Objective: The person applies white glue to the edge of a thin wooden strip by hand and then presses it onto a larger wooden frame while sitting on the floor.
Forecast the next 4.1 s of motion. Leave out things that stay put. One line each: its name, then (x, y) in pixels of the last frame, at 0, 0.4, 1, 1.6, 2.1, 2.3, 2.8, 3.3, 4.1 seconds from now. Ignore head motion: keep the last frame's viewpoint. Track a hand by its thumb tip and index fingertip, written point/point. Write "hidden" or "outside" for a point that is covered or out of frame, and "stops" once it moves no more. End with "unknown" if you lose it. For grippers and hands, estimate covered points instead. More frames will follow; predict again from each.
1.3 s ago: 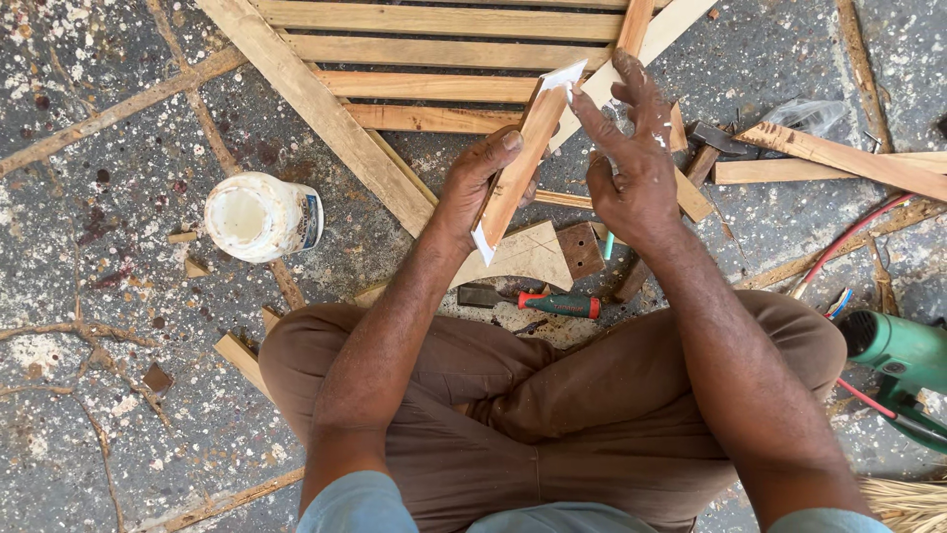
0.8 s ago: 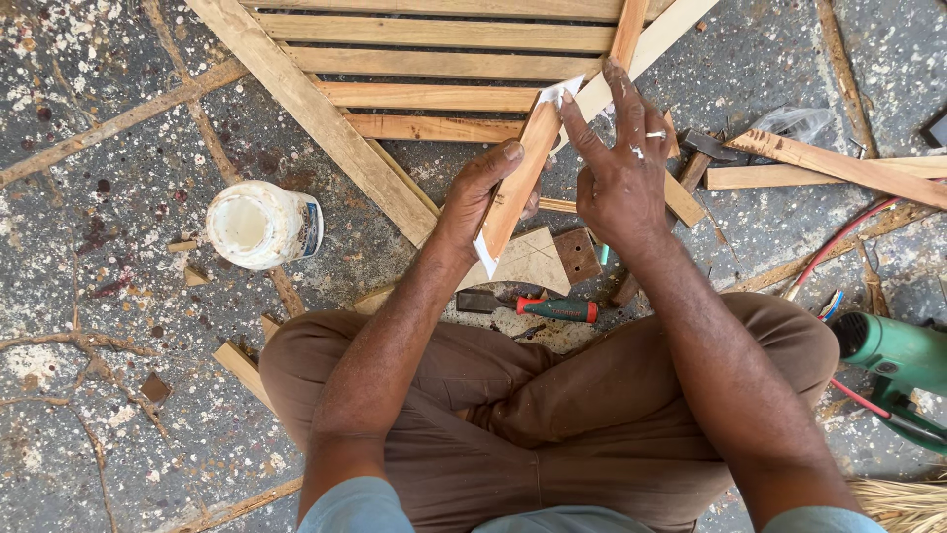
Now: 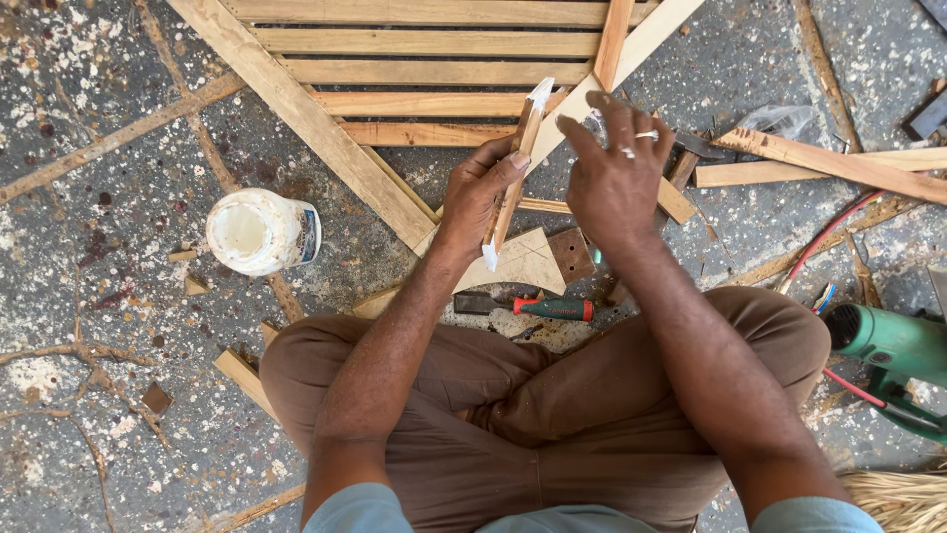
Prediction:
short thin wooden strip with glued mitred ends: (518, 170) (499, 116) (455, 156) (457, 151) (453, 159) (455, 159) (468, 158) stops
flat tan wooden offcut block: (670, 198) (670, 198) (670, 198) (670, 198) (670, 198) (670, 198) (670, 198) (683, 201) (495, 132)
left hand: (520, 161)/(526, 144) (500, 155)/(492, 118) (467, 174)/(475, 144) (461, 171)/(472, 143) (458, 175)/(465, 144) (463, 180)/(463, 149) (487, 177)/(470, 144) stops
right hand: (590, 151)/(562, 125) (596, 154)/(570, 127) (579, 162)/(567, 128) (580, 157)/(570, 128) (585, 156)/(575, 122) (582, 162)/(570, 141) (693, 123)/(687, 106) (692, 181)/(703, 147) (538, 128)/(541, 105)

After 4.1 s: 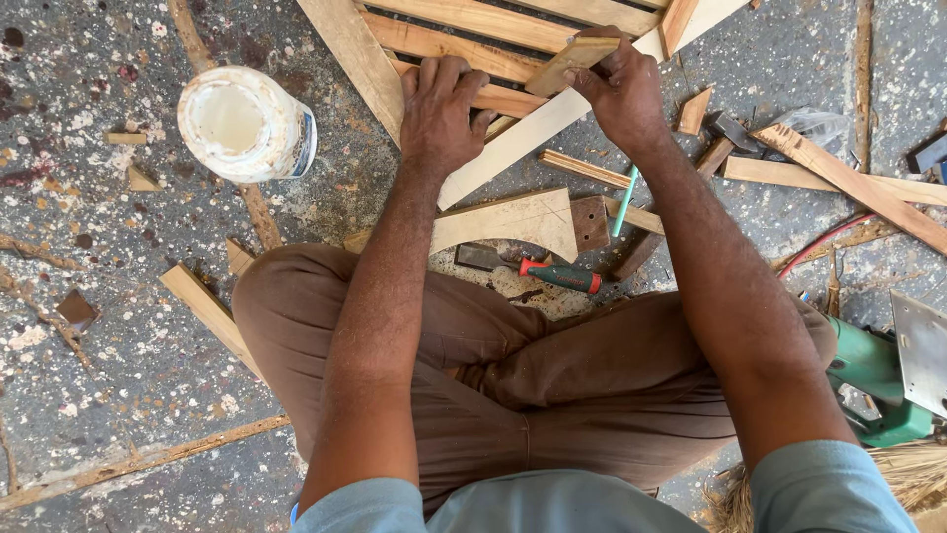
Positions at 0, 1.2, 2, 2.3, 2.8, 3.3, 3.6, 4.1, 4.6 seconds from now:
short thin wooden strip with glued mitred ends: (473, 93) (474, 94) (475, 95) (472, 92) (451, 88) hidden hidden hidden (488, 87)
flat tan wooden offcut block: (571, 64) (561, 78) (555, 83) (518, 8) (364, 19) (374, 37) (372, 37) (373, 38) outside
left hand: (490, 117)/(478, 79) (503, 122)/(480, 80) (499, 119)/(476, 77) (495, 116)/(471, 79) (486, 115)/(466, 83) (486, 112)/(466, 88) (489, 111)/(469, 90) (491, 111)/(469, 89) (509, 108)/(488, 72)
right hand: (568, 72)/(578, 47) (564, 98)/(567, 69) (556, 95)/(563, 93) (530, 34)/(524, 25) (403, 43)/(412, 32) (420, 55)/(439, 48) (417, 54)/(430, 45) (414, 56)/(418, 44) outside

